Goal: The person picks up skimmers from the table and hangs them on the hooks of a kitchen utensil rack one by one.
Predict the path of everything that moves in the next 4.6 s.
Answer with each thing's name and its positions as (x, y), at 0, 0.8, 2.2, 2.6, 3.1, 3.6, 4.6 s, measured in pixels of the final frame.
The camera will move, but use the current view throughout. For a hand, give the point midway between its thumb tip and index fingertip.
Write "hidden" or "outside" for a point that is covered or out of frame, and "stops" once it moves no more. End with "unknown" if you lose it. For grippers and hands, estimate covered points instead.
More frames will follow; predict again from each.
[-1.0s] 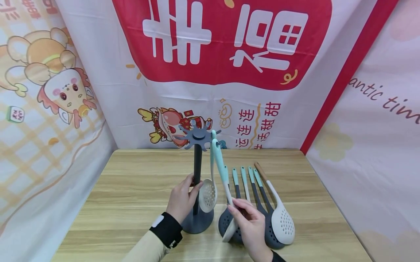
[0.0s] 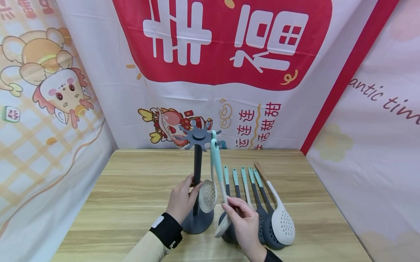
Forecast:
white skimmer with mint handle: (223, 190) (220, 188) (217, 187) stops
right hand: (222, 199) (220, 195) (215, 195) (215, 194) (217, 195) (227, 190) (257, 190)

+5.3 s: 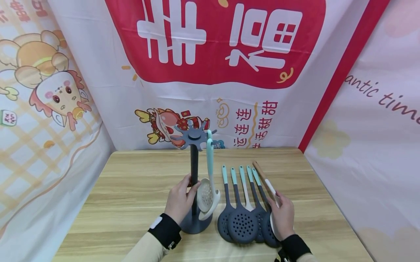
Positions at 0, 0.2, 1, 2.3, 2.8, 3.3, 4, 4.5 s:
right hand: (268, 194) (269, 194) (270, 196) (271, 197) (272, 197) (272, 197) (275, 196) (278, 197)

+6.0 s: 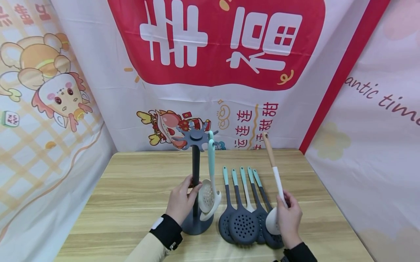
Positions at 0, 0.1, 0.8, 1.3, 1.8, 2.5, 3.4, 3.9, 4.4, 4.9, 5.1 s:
white skimmer with wooden handle: (279, 185) (278, 184) (274, 180) (270, 181) (264, 182) (253, 186) (232, 198) (228, 200) stops
right hand: (277, 192) (276, 191) (271, 190) (265, 190) (260, 194) (251, 201) (233, 213) (230, 215) stops

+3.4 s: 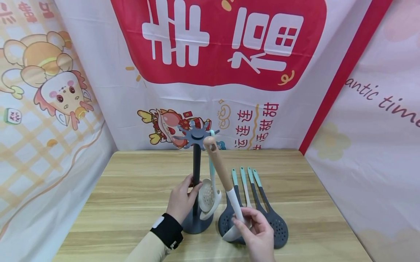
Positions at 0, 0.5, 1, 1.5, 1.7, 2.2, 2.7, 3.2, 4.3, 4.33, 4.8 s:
white skimmer with wooden handle: (232, 197) (229, 199) (228, 199) (227, 198) (227, 198) (226, 198) (223, 199) (217, 200) (213, 198) stops
right hand: (234, 212) (231, 214) (230, 214) (229, 213) (228, 214) (227, 214) (223, 215) (215, 219) (209, 217) stops

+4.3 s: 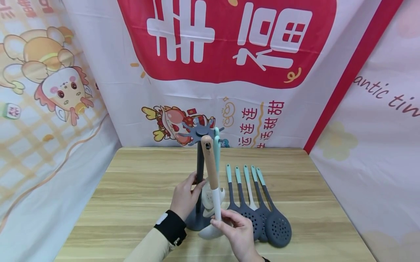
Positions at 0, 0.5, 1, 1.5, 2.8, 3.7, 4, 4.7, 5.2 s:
white skimmer with wooden handle: (216, 196) (216, 195) (215, 193) (213, 191) (213, 193) (211, 189) (210, 188) stops
right hand: (212, 215) (211, 214) (210, 212) (208, 208) (209, 209) (208, 201) (207, 200) (208, 196) (220, 190)

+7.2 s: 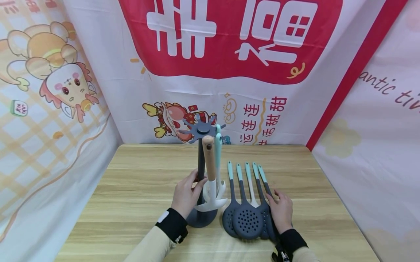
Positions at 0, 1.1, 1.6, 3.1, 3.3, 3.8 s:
dark gray skimmer with mint handle: (270, 198) (272, 198) (273, 196) (250, 192) (244, 195) hidden
right hand: (268, 192) (268, 198) (270, 197) (259, 187) (257, 189) (250, 197)

